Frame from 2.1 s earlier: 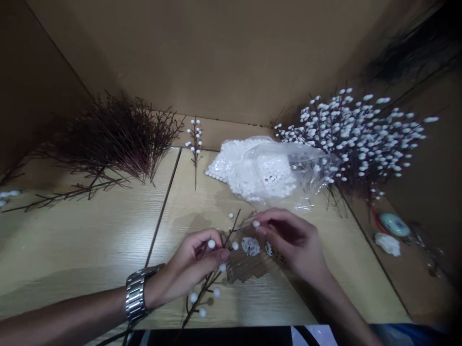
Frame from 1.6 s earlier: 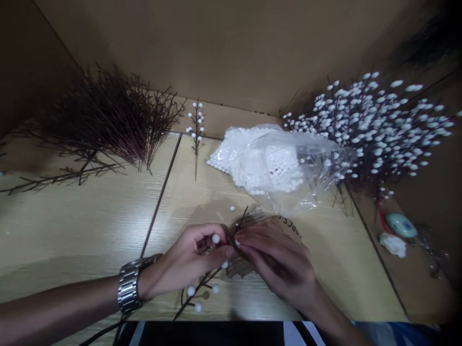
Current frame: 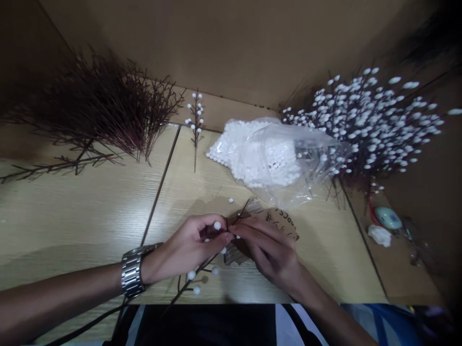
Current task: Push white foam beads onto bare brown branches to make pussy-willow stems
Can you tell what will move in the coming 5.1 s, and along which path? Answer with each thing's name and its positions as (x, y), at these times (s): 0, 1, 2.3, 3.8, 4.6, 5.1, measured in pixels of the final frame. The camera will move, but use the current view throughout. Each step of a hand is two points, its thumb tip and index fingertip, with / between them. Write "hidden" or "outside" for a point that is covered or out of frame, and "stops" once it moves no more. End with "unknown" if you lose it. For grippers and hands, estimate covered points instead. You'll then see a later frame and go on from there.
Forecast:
brown branch with white beads: (207, 262) (206, 260) (219, 261) (215, 257) stops
left hand: (232, 233)/(223, 244) (232, 231)/(222, 242) (235, 243)/(225, 247) (229, 225)/(227, 229) (228, 227)/(229, 230) (229, 226)/(231, 228)
right hand: (247, 239)/(228, 230) (243, 238)/(230, 231) (249, 205)/(247, 205) (243, 225)/(231, 216) (239, 223)/(232, 216) (238, 222)/(231, 215)

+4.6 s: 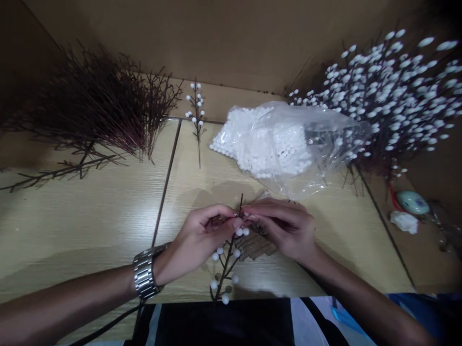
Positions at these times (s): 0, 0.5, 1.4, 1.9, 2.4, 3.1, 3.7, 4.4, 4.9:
right hand: (252, 218)/(244, 212) (250, 217)/(243, 210) (250, 215)/(243, 210) (249, 215)/(244, 207) (248, 216)/(241, 211) (247, 213)/(243, 208) (245, 215)/(241, 210) (251, 210)/(247, 200) (283, 154)/(278, 153)

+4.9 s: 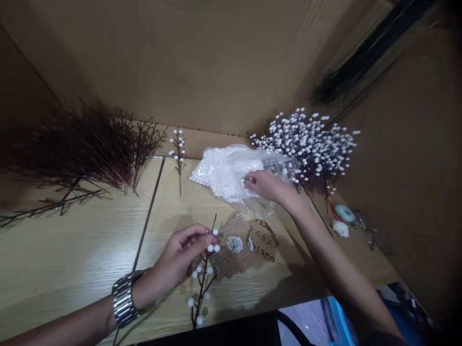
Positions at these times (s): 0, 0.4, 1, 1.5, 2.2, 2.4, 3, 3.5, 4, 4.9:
brown branch with white beads: (204, 274) (205, 276) (206, 276) (208, 282) (213, 275) (214, 268) (211, 265) stops
white foam bead: (215, 232) (216, 233) (216, 233) (219, 236) (208, 228) (205, 224) stops
white foam bead: hidden hidden hidden hidden hidden (222, 217) (215, 226) (216, 224) stops
left hand: (213, 236)/(215, 243) (214, 237)/(216, 245) (217, 238)/(215, 247) (216, 241)/(217, 247) (214, 238)/(211, 241) (212, 233)/(212, 232) (209, 230)/(211, 230) (210, 231)/(211, 232) (211, 231)/(213, 235) (212, 231)/(213, 231)
right hand: (248, 182)/(245, 182) (245, 182)/(241, 180) (253, 176)/(247, 175) (217, 219)/(218, 223) (221, 210)/(214, 209) (221, 220)/(217, 212) (215, 235)/(216, 220) (217, 227)/(217, 217) (217, 227)/(216, 221) (218, 223)/(214, 219)

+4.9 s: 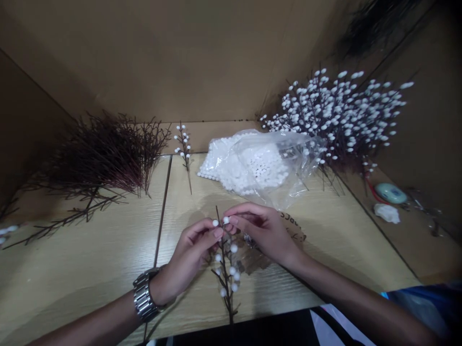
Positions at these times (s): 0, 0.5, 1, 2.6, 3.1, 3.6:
brown branch with white beads: (225, 267) (225, 267) (225, 267) (368, 275) outside hidden
left hand: (223, 230)/(225, 229) (223, 230)/(224, 230) (221, 230)/(223, 230) (416, 280)/(367, 265) unknown
right hand: (229, 221)/(224, 216) (230, 220)/(224, 215) (229, 223)/(225, 218) outside outside/(446, 202) unknown

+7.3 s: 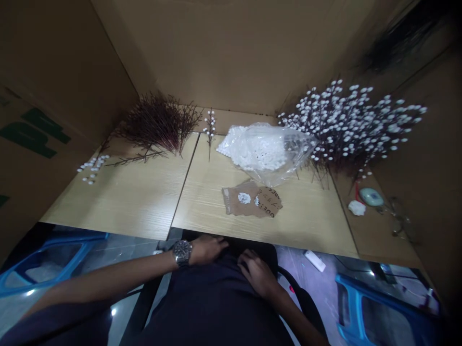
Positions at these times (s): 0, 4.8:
left hand: (224, 260)/(227, 252) (265, 264)/(258, 266)
right hand: (240, 264)/(235, 263) (308, 312)/(299, 329)

